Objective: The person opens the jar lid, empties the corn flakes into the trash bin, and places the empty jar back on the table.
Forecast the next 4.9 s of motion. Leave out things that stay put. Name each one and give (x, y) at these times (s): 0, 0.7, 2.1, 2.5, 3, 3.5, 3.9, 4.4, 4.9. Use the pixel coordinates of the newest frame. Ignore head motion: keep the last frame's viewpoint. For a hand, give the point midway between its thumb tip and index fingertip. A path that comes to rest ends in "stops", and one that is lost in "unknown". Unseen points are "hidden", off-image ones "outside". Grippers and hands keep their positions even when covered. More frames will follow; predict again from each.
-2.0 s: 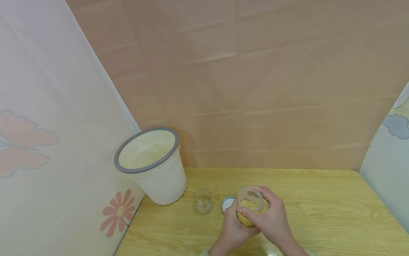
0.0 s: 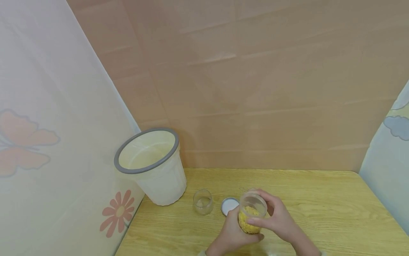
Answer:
right hand: (251, 209) (261, 207) (252, 209) (260, 206) (256, 208) (248, 213) (254, 209) (261, 209) (252, 212)

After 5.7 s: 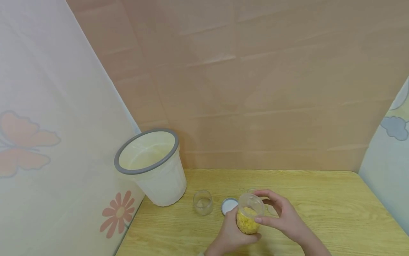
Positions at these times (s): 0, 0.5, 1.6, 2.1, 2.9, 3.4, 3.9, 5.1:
clear plastic jar: (249, 217) (252, 219) (252, 219) (249, 216) (252, 219) (247, 216) (238, 212) (204, 190)
clear plastic screw lid: (251, 205) (254, 207) (254, 207) (251, 204) (254, 207) (263, 204) stops
left hand: (263, 225) (266, 227) (267, 228) (264, 225) (266, 227) (261, 227) (250, 222) (218, 197)
right hand: (259, 208) (250, 211) (250, 210) (257, 207) (250, 209) (256, 207) (261, 206) (261, 204)

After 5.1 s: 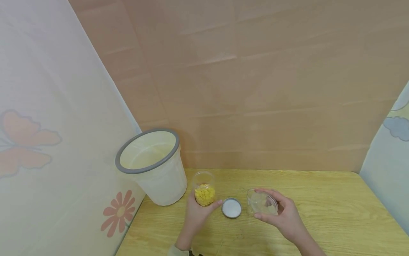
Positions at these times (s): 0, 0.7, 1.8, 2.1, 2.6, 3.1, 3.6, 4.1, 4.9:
clear plastic jar: (204, 190) (182, 180) (155, 171) (145, 169) (137, 169) (134, 168) stops
left hand: (218, 196) (192, 186) (156, 174) (143, 174) (135, 173) (132, 172) stops

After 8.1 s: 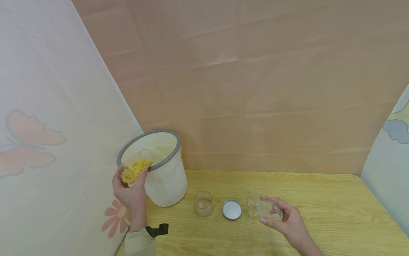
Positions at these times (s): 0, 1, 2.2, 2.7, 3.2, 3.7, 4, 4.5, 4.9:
clear plastic jar: (137, 168) (136, 167) (134, 166) (134, 165) (134, 165) (134, 162) (136, 158) (139, 156) (130, 149)
left hand: (134, 168) (135, 168) (132, 168) (132, 167) (132, 166) (131, 162) (132, 159) (136, 153) (129, 149)

